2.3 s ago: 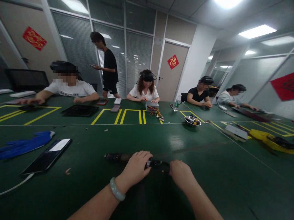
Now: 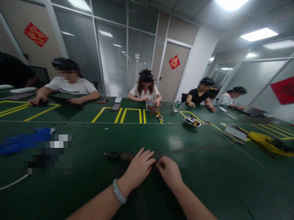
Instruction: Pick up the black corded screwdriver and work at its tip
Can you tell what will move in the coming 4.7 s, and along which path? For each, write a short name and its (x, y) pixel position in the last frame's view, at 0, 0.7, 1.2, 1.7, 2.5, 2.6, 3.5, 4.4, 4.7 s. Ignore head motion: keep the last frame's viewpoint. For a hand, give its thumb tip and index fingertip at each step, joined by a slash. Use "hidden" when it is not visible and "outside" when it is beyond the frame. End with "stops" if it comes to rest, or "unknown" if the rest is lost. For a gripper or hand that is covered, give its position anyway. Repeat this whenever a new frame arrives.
black corded electric screwdriver: (129, 158) (129, 158) (192, 161) (214, 163) (215, 163) (215, 163) hidden (135, 163) (131, 163)
left hand: (151, 166)/(157, 162) (151, 167)/(158, 157) (153, 170)/(152, 149) unknown
right hand: (160, 164)/(160, 166) (160, 163)/(157, 163) (221, 172)/(222, 174) (230, 169)/(235, 167) (144, 168)/(141, 156) (159, 157)/(158, 146) unknown

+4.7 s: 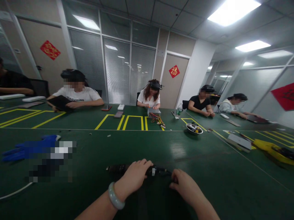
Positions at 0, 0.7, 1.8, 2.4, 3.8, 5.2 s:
black corded electric screwdriver: (133, 170) (131, 169) (128, 169) (127, 170) (126, 171) (222, 178)
left hand: (145, 176)/(153, 166) (154, 179)/(157, 171) (153, 178)/(152, 175) (153, 176)/(152, 176) (153, 179)/(153, 173) (153, 186)/(152, 164)
right hand: (174, 185)/(173, 181) (171, 171)/(169, 171) (161, 177)/(160, 179) (160, 178)/(160, 179) (159, 174)/(156, 176) (233, 176)/(233, 167)

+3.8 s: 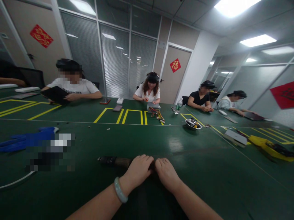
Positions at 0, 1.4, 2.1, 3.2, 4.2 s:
black corded electric screwdriver: (126, 163) (218, 170) (221, 171) stops
left hand: (152, 170)/(153, 165) (153, 177)/(151, 157) (152, 174)/(157, 160) (152, 175)/(157, 160) (153, 175)/(155, 156)
right hand: (158, 167)/(155, 168) (229, 169)/(229, 161) (142, 172)/(140, 158) unknown

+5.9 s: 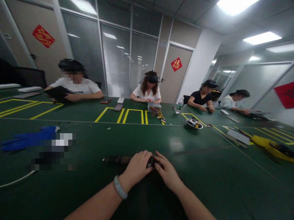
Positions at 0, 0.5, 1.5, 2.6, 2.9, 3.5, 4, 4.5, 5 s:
black corded electric screwdriver: (129, 161) (130, 159) (130, 166) (127, 168) (125, 170) (123, 168) stops
left hand: (152, 166)/(153, 157) (156, 165)/(153, 157) (155, 169)/(159, 164) (152, 170)/(152, 168) (152, 171)/(153, 169) (152, 169)/(152, 167) (152, 170)/(152, 170) (152, 169)/(152, 167) (151, 171)/(153, 166)
right hand: (156, 164)/(153, 155) (173, 176)/(173, 172) (165, 166)/(162, 166) (161, 171)/(159, 172) (160, 171)/(158, 171) (158, 169)/(156, 170) (158, 170)/(156, 171) (158, 168)/(156, 170) (158, 167)/(156, 168)

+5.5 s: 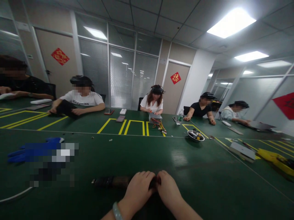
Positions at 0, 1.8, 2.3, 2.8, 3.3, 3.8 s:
black corded electric screwdriver: (123, 182) (223, 191) stops
left hand: (154, 188)/(155, 181) (151, 181)/(147, 167) (151, 182)/(147, 167) unknown

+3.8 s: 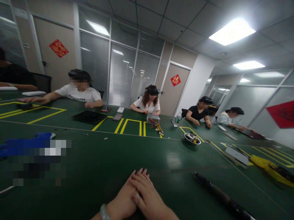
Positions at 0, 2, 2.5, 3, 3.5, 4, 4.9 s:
black corded electric screwdriver: (220, 195) hidden (115, 178) stops
left hand: (143, 195)/(152, 179) (143, 174)/(146, 162) (144, 181)/(147, 174) (142, 183)/(145, 179) stops

